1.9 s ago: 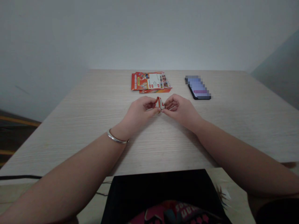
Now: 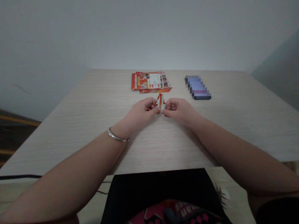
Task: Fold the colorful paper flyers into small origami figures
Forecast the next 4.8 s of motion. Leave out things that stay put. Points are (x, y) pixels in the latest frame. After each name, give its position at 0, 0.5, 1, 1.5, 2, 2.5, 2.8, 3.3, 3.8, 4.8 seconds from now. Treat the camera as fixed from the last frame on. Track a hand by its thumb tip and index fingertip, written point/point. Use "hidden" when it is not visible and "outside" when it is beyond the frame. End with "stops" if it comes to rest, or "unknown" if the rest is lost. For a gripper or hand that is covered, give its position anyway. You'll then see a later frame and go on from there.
orange and white origami crane: (161, 103) (161, 107) (162, 115) (162, 113) (162, 112) (163, 112) (163, 112) (163, 113) (161, 111) (158, 109)
left hand: (159, 109)/(158, 111) (164, 106)/(161, 109) (167, 113)/(161, 117) (168, 111)/(158, 116) (167, 110)/(158, 114) (167, 111)/(159, 114) (166, 112)/(159, 114) (166, 112)/(161, 113) (166, 113)/(162, 114) (163, 107)/(160, 111)
right hand: (159, 113)/(165, 110) (163, 106)/(164, 104) (162, 114)/(162, 106) (163, 111)/(161, 103) (164, 108)/(162, 102) (164, 109)/(165, 107) (165, 110)/(168, 109) (167, 110)/(167, 109) (167, 109)/(167, 111) (163, 108)/(165, 112)

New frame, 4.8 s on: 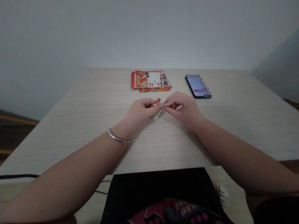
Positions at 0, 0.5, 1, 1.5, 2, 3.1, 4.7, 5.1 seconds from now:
left hand: (163, 106)/(160, 110) (164, 106)/(159, 111) (163, 107)/(159, 112) (164, 105)/(158, 110) (162, 104)/(157, 111) (159, 106)/(154, 111) (161, 106)/(159, 107) (157, 105)/(151, 105)
right hand: (163, 108)/(166, 111) (162, 110)/(165, 109) (160, 109)/(166, 109) (159, 109)/(164, 109) (160, 110)/(164, 112) (160, 114)/(163, 113) (164, 111)/(167, 111) (165, 107)/(169, 108)

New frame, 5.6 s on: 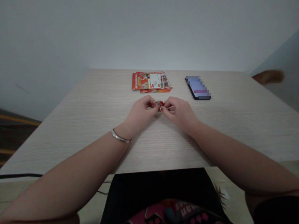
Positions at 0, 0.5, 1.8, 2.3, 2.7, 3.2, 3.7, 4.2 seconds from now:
left hand: (160, 107)/(155, 108) (159, 106)/(154, 107) (160, 108)/(154, 108) (160, 108)/(157, 106) (160, 103)/(156, 105) (159, 103)/(155, 106) (162, 100)/(155, 103) (164, 99)/(159, 105)
right hand: (162, 108)/(167, 111) (164, 108)/(171, 108) (162, 107)/(166, 107) (161, 107)/(167, 110) (160, 102)/(162, 101) (163, 100)/(164, 101) (160, 100)/(162, 103) (161, 102)/(161, 103)

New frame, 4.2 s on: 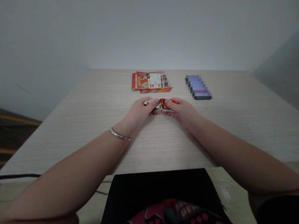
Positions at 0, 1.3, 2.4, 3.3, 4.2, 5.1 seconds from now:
orange and white origami crane: (161, 104) (159, 102) (159, 101) (159, 101) (159, 100) (161, 92)
left hand: (163, 99)/(159, 104) (155, 92)/(156, 102) (157, 89)/(156, 99) stops
right hand: (161, 101)/(161, 102) (160, 101)/(160, 102) (163, 98)/(162, 100) (164, 99)/(161, 99) (164, 97)/(162, 98) (175, 88)/(169, 93)

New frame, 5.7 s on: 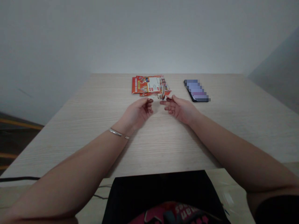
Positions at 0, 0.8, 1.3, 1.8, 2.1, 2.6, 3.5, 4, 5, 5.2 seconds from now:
orange and white origami crane: (160, 96) (162, 105) (157, 104) (161, 102) (163, 99) (168, 106) (177, 86) stops
left hand: (149, 98)/(150, 100) (155, 102)/(155, 100) (155, 104)/(156, 106) (160, 107)/(165, 107) (156, 108)/(166, 104) (146, 102)/(149, 98) (144, 102)/(147, 100) (151, 108)/(152, 101) (147, 90)/(147, 91) (145, 89)/(145, 91)
right hand: (171, 94)/(167, 99) (166, 103)/(172, 106) (159, 106)/(161, 107) (161, 101)/(163, 106) (167, 100)/(169, 104) (170, 103)/(171, 103) (181, 84)/(182, 83) (168, 103)/(168, 99) (168, 105)/(166, 101) (168, 105)/(166, 101)

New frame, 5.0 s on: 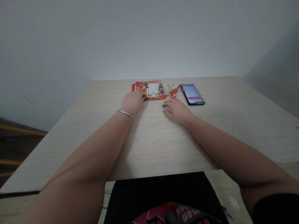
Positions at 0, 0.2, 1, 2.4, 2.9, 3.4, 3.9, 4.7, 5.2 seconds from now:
square red and blue paper flyer: (150, 90) (150, 91) (152, 105) (160, 113) (157, 100) (158, 114) (153, 120) (150, 120) (150, 121)
left hand: (144, 97)/(144, 98) (142, 96)/(142, 98) (145, 116)/(148, 115) (147, 118)/(149, 117) (141, 105)/(141, 110) (144, 113)/(143, 107) (142, 116)/(143, 103) (144, 115)/(147, 107) (147, 110)/(148, 114)
right hand: (164, 111)/(162, 107) (164, 111)/(162, 107) (166, 115)/(164, 102) (169, 120)/(171, 120) (171, 107)/(170, 106) (171, 110)/(170, 104) (170, 119)/(160, 111) (163, 123)/(161, 125) (164, 116)/(164, 118)

